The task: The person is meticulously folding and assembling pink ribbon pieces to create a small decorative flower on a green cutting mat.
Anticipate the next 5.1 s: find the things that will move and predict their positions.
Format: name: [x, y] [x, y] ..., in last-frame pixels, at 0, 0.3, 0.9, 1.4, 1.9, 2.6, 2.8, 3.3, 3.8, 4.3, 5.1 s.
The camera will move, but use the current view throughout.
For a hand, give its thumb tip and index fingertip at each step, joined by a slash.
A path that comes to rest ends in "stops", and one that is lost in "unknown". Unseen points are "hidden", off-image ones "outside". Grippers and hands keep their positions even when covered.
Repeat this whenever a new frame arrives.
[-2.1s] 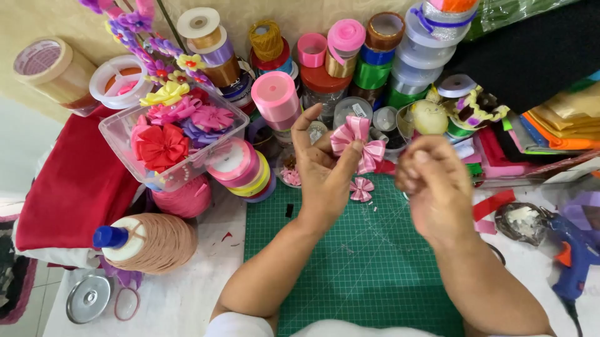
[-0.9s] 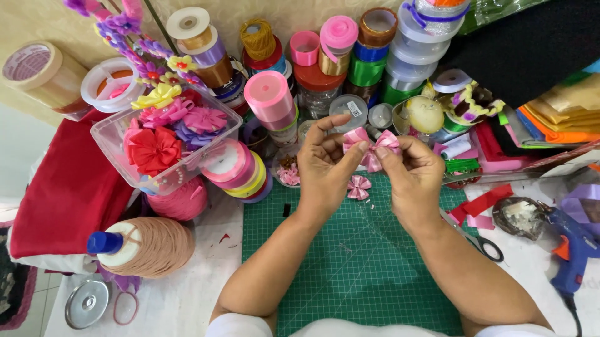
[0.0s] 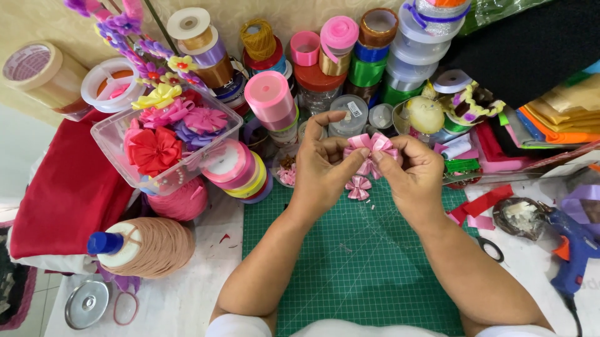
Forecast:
large pink ribbon flower: [370, 153] [370, 151] [370, 166] [367, 163] [368, 167] [368, 172] [376, 151] [375, 147] [380, 156] stops
left hand: [363, 152]/[342, 115] [366, 153]/[341, 113] [365, 164]/[343, 111] [360, 161]/[336, 106] [360, 167]/[339, 101] [362, 170]/[335, 94] [381, 162]/[330, 101] [376, 149]/[329, 111] [383, 159]/[337, 107] [377, 154]/[329, 107] [374, 158]/[333, 104]
right hand: [374, 150]/[376, 156] [375, 147]/[376, 150] [373, 153]/[375, 158] [370, 158]/[374, 163] [368, 163]/[375, 171] [365, 166]/[364, 164] [381, 142]/[377, 139] [382, 142]/[385, 140] [389, 142]/[392, 143] [391, 143]/[394, 147] [385, 154]/[386, 154]

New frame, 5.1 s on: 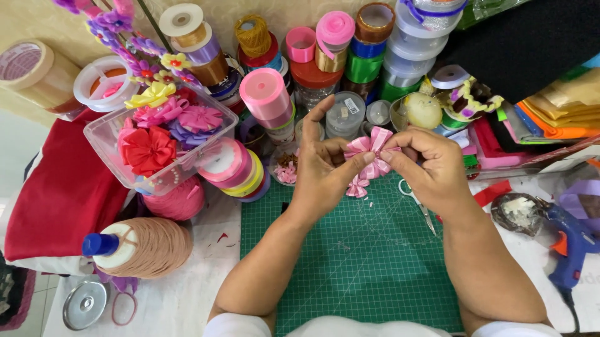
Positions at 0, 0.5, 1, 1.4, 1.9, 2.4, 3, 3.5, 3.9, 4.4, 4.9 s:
large pink ribbon flower: [372, 154] [374, 159] [373, 158] [375, 160] [374, 155] [370, 154] [381, 145] [378, 150] [374, 156] [365, 156] [365, 160]
left hand: [371, 156]/[329, 102] [372, 162]/[337, 101] [370, 159]/[345, 103] [371, 161]/[346, 104] [370, 157]/[344, 104] [365, 154]/[338, 104] [373, 158]/[327, 98] [377, 159]/[333, 98] [372, 159]/[334, 101] [361, 157]/[328, 102] [363, 157]/[335, 98]
right hand: [382, 152]/[383, 152] [384, 156]/[386, 161] [382, 157]/[386, 159] [390, 146]/[390, 149] [384, 160]/[390, 161] [377, 153]/[385, 161] [387, 146]/[388, 143] [385, 152]/[387, 147] [378, 161]/[383, 161] [368, 189]/[370, 181] [406, 150]/[406, 156]

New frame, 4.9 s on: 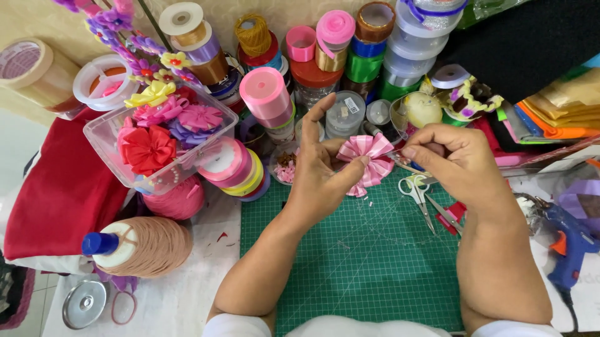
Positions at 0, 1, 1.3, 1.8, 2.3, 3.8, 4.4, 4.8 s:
large pink ribbon flower: [366, 159] [371, 166] [372, 166] [374, 166] [375, 168] [373, 167] [370, 161] [377, 171]
sewing needle with thread: [397, 152] [395, 165] hidden hidden hidden [384, 164] [380, 172] [519, 130]
left hand: [364, 156]/[335, 97] [370, 162]/[336, 96] [371, 161]/[338, 96] [372, 163]/[340, 97] [374, 165]/[345, 100] [378, 164]/[351, 107] [371, 163]/[349, 105] [374, 171]/[365, 112]
right hand: [406, 149]/[407, 155] [397, 168]/[389, 163] [397, 171]/[385, 164] [396, 171]/[385, 163] [393, 168]/[385, 162] [388, 160]/[388, 158] [383, 169]/[382, 166] [529, 129]/[527, 132]

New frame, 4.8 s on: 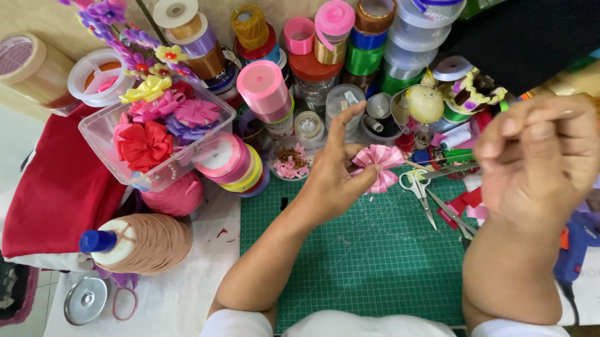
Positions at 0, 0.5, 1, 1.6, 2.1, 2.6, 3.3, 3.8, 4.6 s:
large pink ribbon flower: [378, 167] [368, 160] [370, 164] [374, 166] [375, 166] [378, 168] [345, 149] [334, 145] [336, 146]
blue hot glue gun: [572, 253] [572, 253] [572, 253] [572, 253] [572, 253] [572, 253] [572, 253] [572, 253] outside
sewing needle with thread: [525, 124] [499, 148] [481, 164] hidden hidden hidden hidden hidden hidden
left hand: [376, 167]/[366, 106] [365, 156]/[347, 97] [370, 161]/[348, 98] [373, 163]/[350, 97] [373, 163]/[350, 98] [378, 166]/[357, 101] [346, 147]/[332, 115] [334, 143]/[290, 84] [337, 143]/[293, 85]

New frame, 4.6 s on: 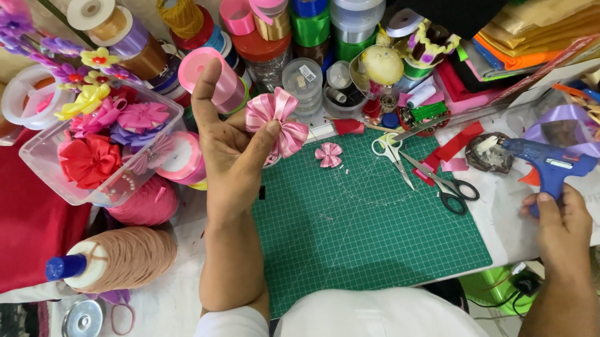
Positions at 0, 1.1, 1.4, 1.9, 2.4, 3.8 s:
blue hot glue gun: [550, 167] [543, 173] [545, 173] [554, 171] [553, 168] [527, 179]
right hand: [544, 195]/[542, 187] [529, 209]/[544, 191] [525, 210]/[557, 183] [550, 197]/[568, 177] [547, 198]/[569, 182] unknown

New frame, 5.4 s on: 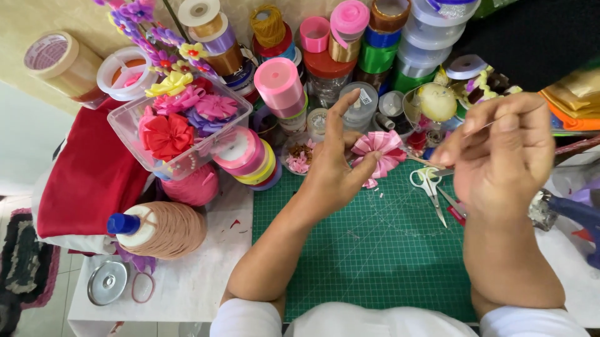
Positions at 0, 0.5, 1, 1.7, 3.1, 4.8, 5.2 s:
large pink ribbon flower: [379, 153] [368, 150] [363, 144] [375, 156] [380, 156] [372, 139] [378, 139]
sewing needle with thread: [480, 128] hidden hidden hidden [406, 147] hidden hidden
left hand: [374, 153]/[358, 94] [363, 150]/[353, 91] [363, 143]/[343, 91] [375, 154]/[359, 98] [382, 155]/[361, 98] [372, 139]/[345, 94] [377, 140]/[339, 88]

